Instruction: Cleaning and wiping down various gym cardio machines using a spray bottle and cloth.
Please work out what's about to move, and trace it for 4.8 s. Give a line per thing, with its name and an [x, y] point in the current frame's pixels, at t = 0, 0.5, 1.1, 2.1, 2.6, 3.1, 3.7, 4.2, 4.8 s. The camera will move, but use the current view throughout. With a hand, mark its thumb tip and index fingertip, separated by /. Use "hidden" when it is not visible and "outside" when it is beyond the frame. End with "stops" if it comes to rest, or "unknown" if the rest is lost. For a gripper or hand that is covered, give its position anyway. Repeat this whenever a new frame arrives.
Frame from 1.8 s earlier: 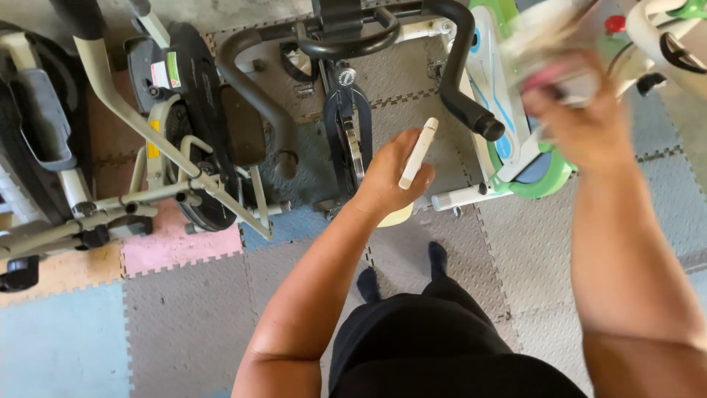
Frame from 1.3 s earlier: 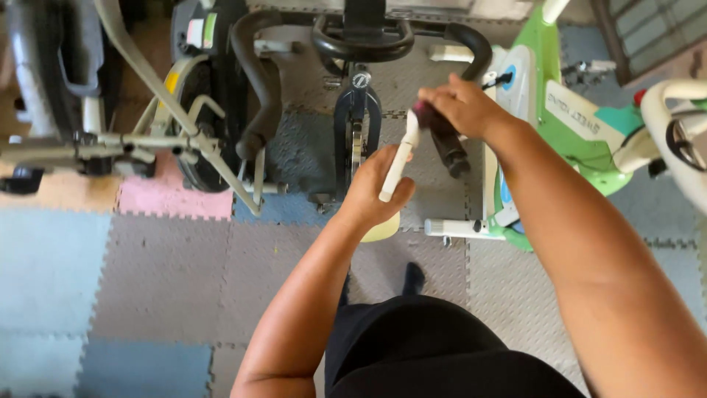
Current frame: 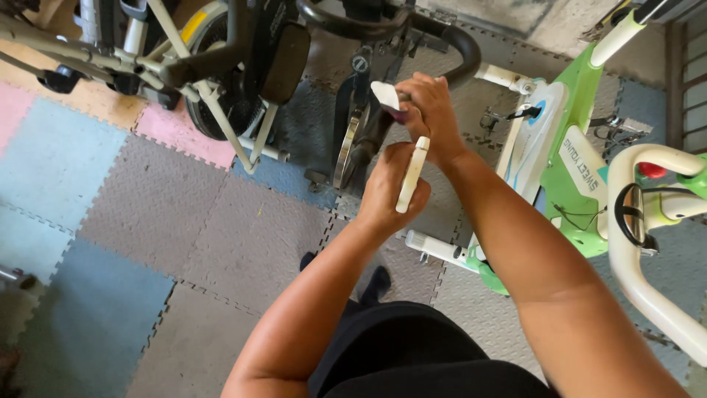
yellow spray bottle with white trigger head: [407, 186] [406, 194] [392, 201] [405, 177] [420, 165] [443, 162] [439, 148] [451, 159] [437, 150]
off-white and maroon cleaning cloth: [391, 101] [480, 67] [440, 103] [538, 175] [463, 164] [492, 162] [494, 146] [505, 159] [478, 162]
left hand: [418, 182]/[417, 148] [417, 187]/[416, 150] [401, 188]/[405, 158] [425, 175]/[453, 143] [466, 183]/[512, 140] [493, 160]/[517, 140] [485, 143]/[506, 118] [481, 167]/[519, 142] [466, 164]/[504, 143]
right hand: [402, 105]/[398, 93] [496, 55]/[483, 58] [468, 85]/[438, 81] [589, 166]/[545, 149] [478, 175]/[505, 146] [503, 161]/[539, 158] [498, 146]/[532, 131] [502, 165]/[528, 159] [483, 172]/[509, 159]

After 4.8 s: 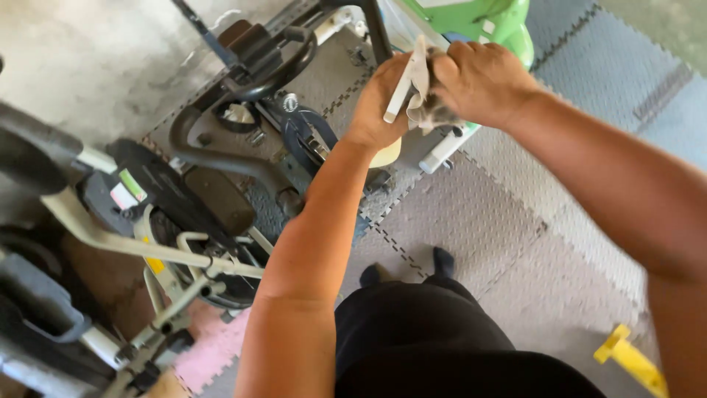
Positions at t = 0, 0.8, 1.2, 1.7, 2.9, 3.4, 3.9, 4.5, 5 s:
yellow spray bottle with white trigger head: [391, 122] [388, 112] [390, 111] [384, 118] [464, 98] [458, 144] [429, 156] [374, 193] [332, 186]
off-white and maroon cleaning cloth: [425, 91] [446, 107] [432, 88] [420, 72] [473, 44] [415, 35] [494, 40] [370, 108] [353, 99]
left hand: [418, 103]/[424, 59] [402, 97]/[406, 49] [406, 98]/[408, 43] [416, 92]/[412, 50] [490, 79]/[475, 23] [472, 127]/[459, 73] [428, 140]/[410, 102] [373, 165]/[347, 138] [360, 146]/[348, 124]
right hand: [436, 91]/[441, 62] [440, 82]/[422, 100] [461, 62]/[447, 43] [454, 46]/[443, 48] [489, 22]/[453, 32] [418, 11]/[395, 23] [501, 19]/[452, 47] [388, 68]/[358, 89] [342, 82]/[328, 97]

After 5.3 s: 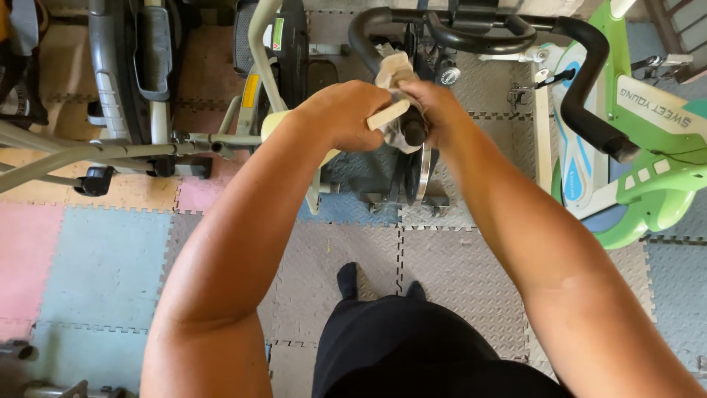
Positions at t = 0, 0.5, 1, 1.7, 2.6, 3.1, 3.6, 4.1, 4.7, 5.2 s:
yellow spray bottle with white trigger head: [337, 130] [355, 144] [376, 153] [381, 154] [369, 142] [366, 146] [362, 146] [366, 169] [349, 191] [351, 191]
off-white and maroon cleaning cloth: [398, 94] [405, 121] [389, 85] [382, 81] [372, 63] [360, 61] [382, 57] [531, 97] [449, 120] [444, 108]
left hand: [373, 134]/[378, 121] [378, 134]/[386, 102] [390, 145]/[406, 102] [386, 146]/[394, 103] [369, 126]/[372, 85] [371, 130]/[369, 92] [366, 137]/[375, 98] [380, 162]/[391, 125] [364, 186]/[382, 156] [366, 186]/[384, 159]
right hand: [405, 79]/[393, 82] [411, 95]/[399, 104] [426, 87]/[406, 94] [423, 83]/[400, 85] [374, 43]/[356, 42] [374, 54]/[362, 59] [409, 55]/[389, 50] [556, 104]/[572, 69] [451, 108]/[481, 117] [441, 117]/[468, 118]

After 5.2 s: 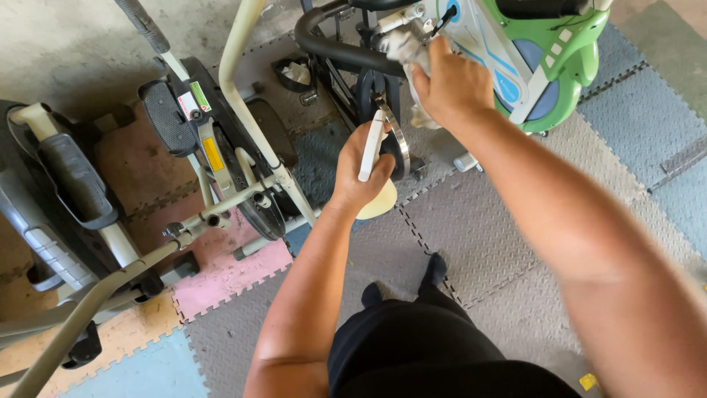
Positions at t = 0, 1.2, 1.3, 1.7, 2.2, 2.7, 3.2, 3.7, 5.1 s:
yellow spray bottle with white trigger head: [373, 171] [356, 155] [356, 157] [353, 162] [355, 160] [354, 159] [359, 156] [360, 151] [341, 159]
off-white and maroon cleaning cloth: [411, 64] [377, 76] [345, 95] [294, 95] [310, 103] [325, 112] [277, 102] [374, 81] [298, 97]
left hand: [385, 160]/[386, 130] [363, 145]/[356, 111] [362, 147]/[356, 114] [358, 155]/[347, 119] [362, 151]/[351, 112] [360, 147]/[348, 112] [369, 148]/[350, 109] [370, 152]/[357, 99] [357, 149]/[347, 114]
right hand: [413, 72]/[434, 62] [395, 70]/[374, 59] [371, 95]/[350, 101] [312, 115]/[294, 116] [314, 75]/[316, 111] [336, 88]/[319, 100] [275, 69]/[269, 86] [386, 84]/[373, 78] [307, 101]/[285, 87]

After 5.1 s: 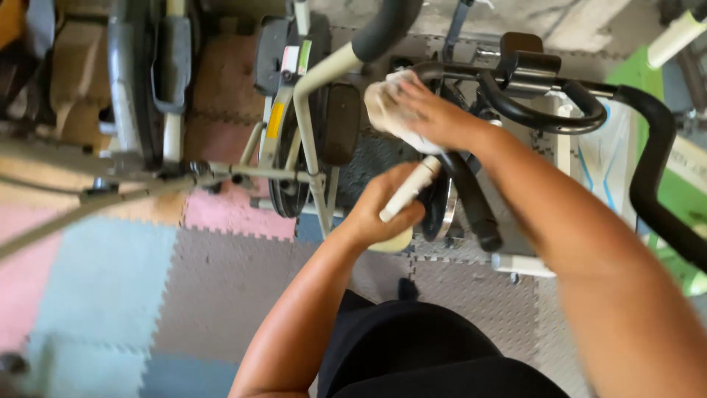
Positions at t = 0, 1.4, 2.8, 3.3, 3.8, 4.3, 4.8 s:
yellow spray bottle with white trigger head: [398, 210] [364, 196] [418, 221] [408, 210] [379, 196] [370, 183] [388, 197]
off-white and maroon cleaning cloth: [398, 111] [426, 182] [503, 176] [517, 234] [414, 180] [406, 138] [375, 127]
left hand: [418, 210]/[430, 170] [382, 194]/[395, 165] [427, 219]/[451, 180] [420, 203]/[432, 167] [392, 191]/[401, 154] [385, 179]/[396, 150] [414, 190]/[416, 153]
right hand: [403, 121]/[391, 93] [427, 174]/[442, 179] [494, 167]/[476, 156] [521, 212]/[493, 216] [426, 214]/[434, 175] [425, 153]/[444, 135] [369, 222]/[418, 165]

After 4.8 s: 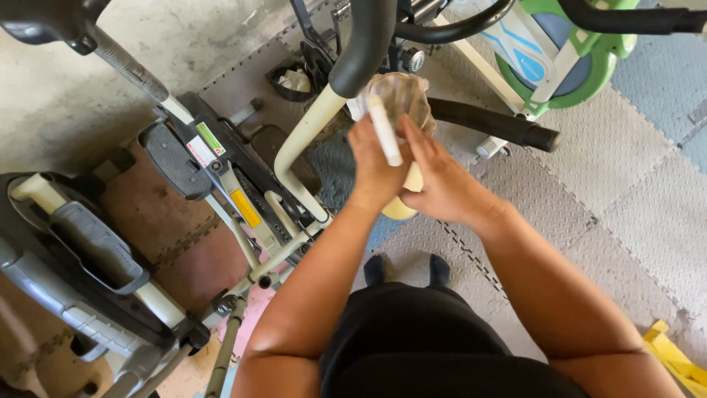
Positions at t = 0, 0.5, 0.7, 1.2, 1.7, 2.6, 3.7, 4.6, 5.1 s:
yellow spray bottle with white trigger head: [393, 164] [431, 181] [449, 177] [471, 158] [472, 156] [469, 148] stops
off-white and maroon cleaning cloth: [395, 102] [395, 102] [399, 87] [384, 82] [404, 74] [416, 72] [402, 88] [414, 58] [376, 61]
left hand: [408, 141]/[386, 112] [398, 184]/[411, 114] [397, 117]/[403, 63] [409, 96]/[416, 61] [418, 113]/[434, 67] [377, 59]/[387, 69] [369, 70]/[391, 66] [391, 58]/[411, 53] [341, 51]/[361, 55]
right hand: [404, 192]/[408, 114] [408, 183]/[432, 111] [439, 174]/[438, 128] [454, 152]/[461, 112] [458, 153]/[464, 113] [456, 144]/[461, 111] [450, 145]/[456, 102] [453, 148]/[454, 112] [455, 150]/[452, 113]

